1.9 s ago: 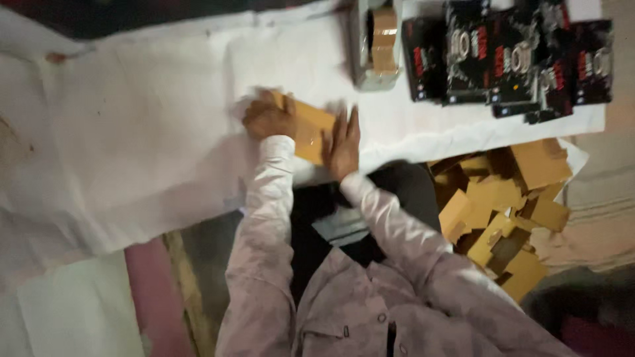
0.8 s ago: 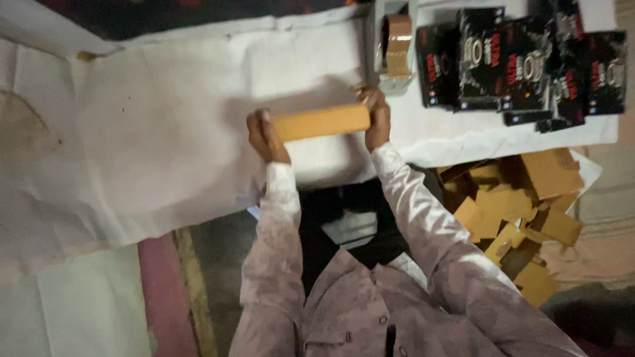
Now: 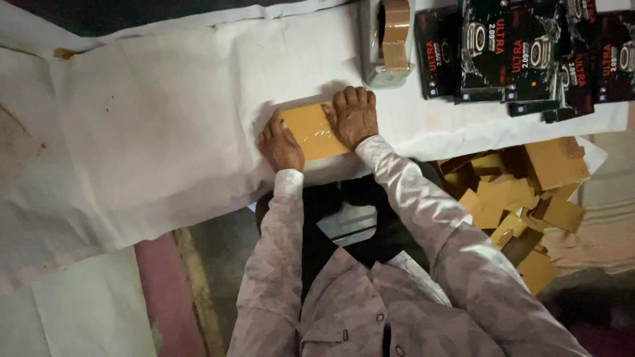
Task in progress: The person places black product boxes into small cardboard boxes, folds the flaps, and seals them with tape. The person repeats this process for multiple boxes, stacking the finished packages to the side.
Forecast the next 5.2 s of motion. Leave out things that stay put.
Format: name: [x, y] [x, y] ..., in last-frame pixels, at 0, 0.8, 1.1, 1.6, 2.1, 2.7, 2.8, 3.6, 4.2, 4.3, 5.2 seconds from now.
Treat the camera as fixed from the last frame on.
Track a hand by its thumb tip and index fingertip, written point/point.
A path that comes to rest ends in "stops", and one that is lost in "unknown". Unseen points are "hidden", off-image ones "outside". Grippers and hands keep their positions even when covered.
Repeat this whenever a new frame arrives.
small tan cardboard box: [316, 130] [329, 130] [316, 131] [314, 113] [313, 114] [343, 154] [350, 160] outside outside stops
left hand: [286, 128]/[278, 109] [291, 128]/[288, 107] [302, 150]/[285, 153] [328, 150]/[315, 160] [308, 108]/[266, 96] [327, 138]/[308, 120] [334, 141]/[314, 126] [308, 148]/[306, 148] [290, 144]/[288, 145] [286, 136]/[282, 141] [289, 129]/[280, 137]
right hand: [325, 107]/[337, 95] [361, 125]/[376, 111] [337, 91]/[353, 76] [343, 140]/[351, 116] [342, 101]/[356, 80] [372, 166]/[390, 137] [375, 175]/[391, 149] [626, 205]/[613, 198] [414, 160]/[408, 156] [388, 153]/[384, 148] [433, 158]/[431, 159]

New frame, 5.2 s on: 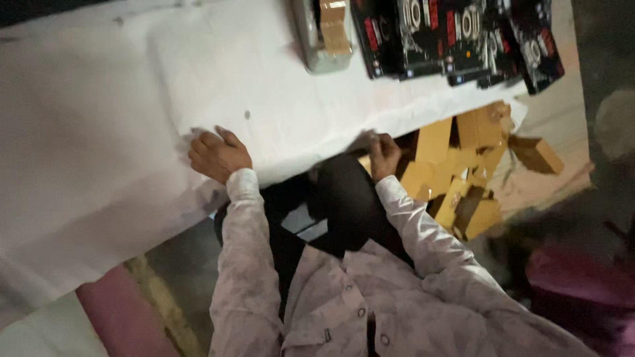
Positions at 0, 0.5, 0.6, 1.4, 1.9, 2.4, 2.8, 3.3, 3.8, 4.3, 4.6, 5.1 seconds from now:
small tan cardboard box: hidden hidden hidden hidden [390, 142] [268, 114] [268, 114] [268, 114] [268, 114] [280, 102] [269, 110] [278, 101]
black ULTRA product box: [423, 18] [423, 18] [423, 18] [423, 18] [423, 18] [423, 18] [392, 34] [296, 108] [281, 121] [272, 102] [268, 110] [288, 101]
left hand: [219, 128]/[211, 138] [219, 131]/[207, 140] [218, 133]/[207, 140] [216, 126]/[210, 136] [206, 133]/[199, 138] [219, 131]/[209, 137] [218, 136]/[208, 139] [222, 144]/[210, 141] [211, 134]/[209, 134] [239, 96]/[222, 60] [247, 99]/[222, 78] [282, 108]/[288, 97]
right hand: [373, 137]/[372, 138] [371, 203]/[378, 198] [370, 204]/[375, 192] [370, 180]/[363, 159] [464, 133]/[466, 94] [392, 41]/[435, 12] [401, 101]/[425, 36] [349, 138]/[323, 99] [329, 145]/[290, 102] [312, 120]/[282, 83] [289, 128]/[259, 77] [318, 100]/[320, 79]

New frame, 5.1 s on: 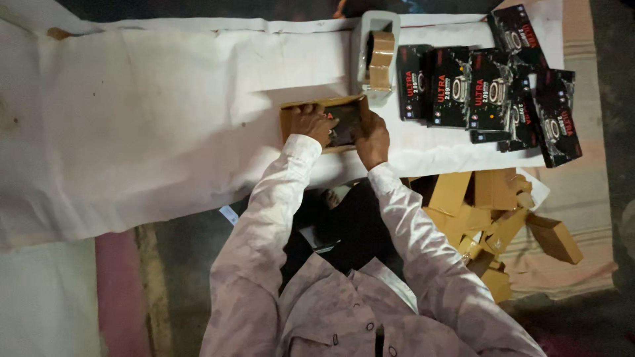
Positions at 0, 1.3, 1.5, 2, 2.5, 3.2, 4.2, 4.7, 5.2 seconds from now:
left hand: [327, 131]/[334, 123] [331, 135]/[325, 95] [338, 157]/[328, 110] [357, 155]/[361, 99] [360, 151]/[359, 95] [361, 154]/[361, 96] [343, 155]/[338, 96] [315, 163]/[291, 103] [320, 160]/[291, 100]
right hand: [360, 129]/[366, 113] [343, 130]/[365, 109] [369, 131]/[371, 109] [380, 75]/[384, 82] [393, 77]/[396, 79] [377, 107]/[383, 103] [367, 108]/[373, 107] [350, 152]/[353, 119] [328, 129]/[343, 97]

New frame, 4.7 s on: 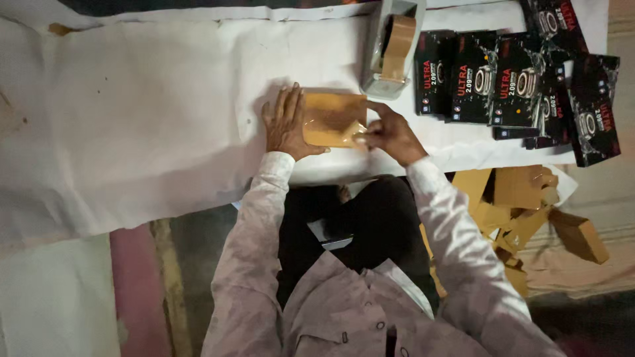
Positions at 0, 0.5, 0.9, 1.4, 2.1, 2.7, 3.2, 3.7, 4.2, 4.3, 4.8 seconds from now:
small tan cardboard box: [325, 119] [331, 117] [329, 120] [335, 115] [322, 133] [324, 123] [329, 116] [326, 136] [326, 140] [325, 145] [320, 123]
left hand: [324, 152]/[300, 90] [329, 148]/[301, 87] [331, 149]/[300, 87] [325, 143]/[296, 88] [320, 153]/[280, 119] [330, 163]/[295, 126] [314, 161]/[306, 148] [331, 113]/[325, 108] [315, 126]/[306, 113] [318, 124]/[305, 112] [326, 157]/[316, 106]
right hand: [359, 140]/[364, 106] [339, 117]/[356, 83] [348, 110]/[374, 80] [299, 165]/[312, 122] [300, 141]/[303, 107] [309, 123]/[316, 89] [311, 147]/[325, 112] [320, 157]/[338, 129] [317, 122]/[330, 110] [326, 127]/[347, 108] [317, 133]/[335, 90]

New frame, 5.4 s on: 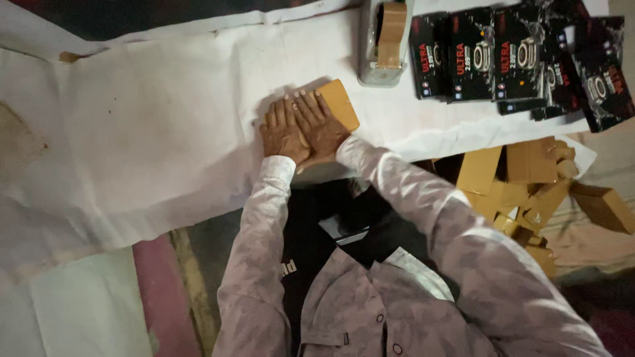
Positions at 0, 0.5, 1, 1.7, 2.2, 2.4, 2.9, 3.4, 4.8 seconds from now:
small tan cardboard box: [316, 117] [321, 117] [313, 118] [317, 108] [322, 115] [321, 118] [322, 124] [322, 126] [332, 125]
left hand: [308, 140]/[285, 94] [324, 146]/[290, 99] [293, 106]/[279, 106] [311, 143]/[301, 128] [285, 116]/[280, 103] [273, 117]/[271, 105] [281, 112]/[283, 108] [299, 112]/[282, 108] [327, 156]/[320, 102]
right hand: [296, 166]/[295, 109] [296, 96]/[307, 77] [298, 98]/[309, 80] [340, 134]/[345, 113] [311, 111]/[317, 85] [310, 105]/[321, 89] [331, 106]/[362, 86] [347, 117]/[369, 97] [346, 162]/[331, 105]

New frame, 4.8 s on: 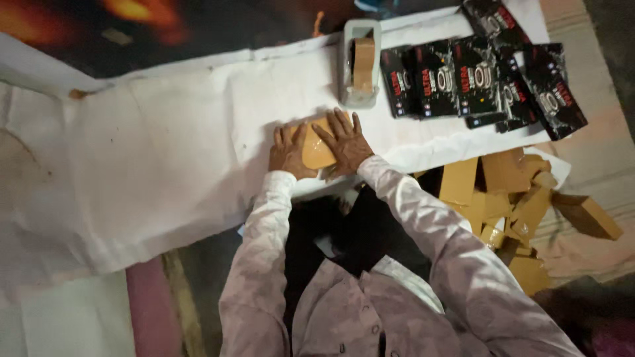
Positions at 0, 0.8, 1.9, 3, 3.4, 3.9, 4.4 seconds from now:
small tan cardboard box: [317, 143] [555, 207] [521, 223] [521, 223] hidden hidden hidden
small tan cardboard box: hidden hidden hidden [439, 181] [278, 135] [268, 131] [265, 135]
left hand: [315, 172]/[304, 122] [343, 197]/[333, 176] [294, 207]/[288, 200] [282, 203]/[276, 199] [254, 189]/[243, 178] [270, 146]/[257, 119] [248, 139]/[238, 118]
right hand: [333, 177]/[316, 124] [554, 243]/[552, 231] [434, 225]/[438, 224] [442, 232]/[457, 208] [315, 150]/[299, 121] [305, 157]/[295, 147] [283, 138]/[303, 124]

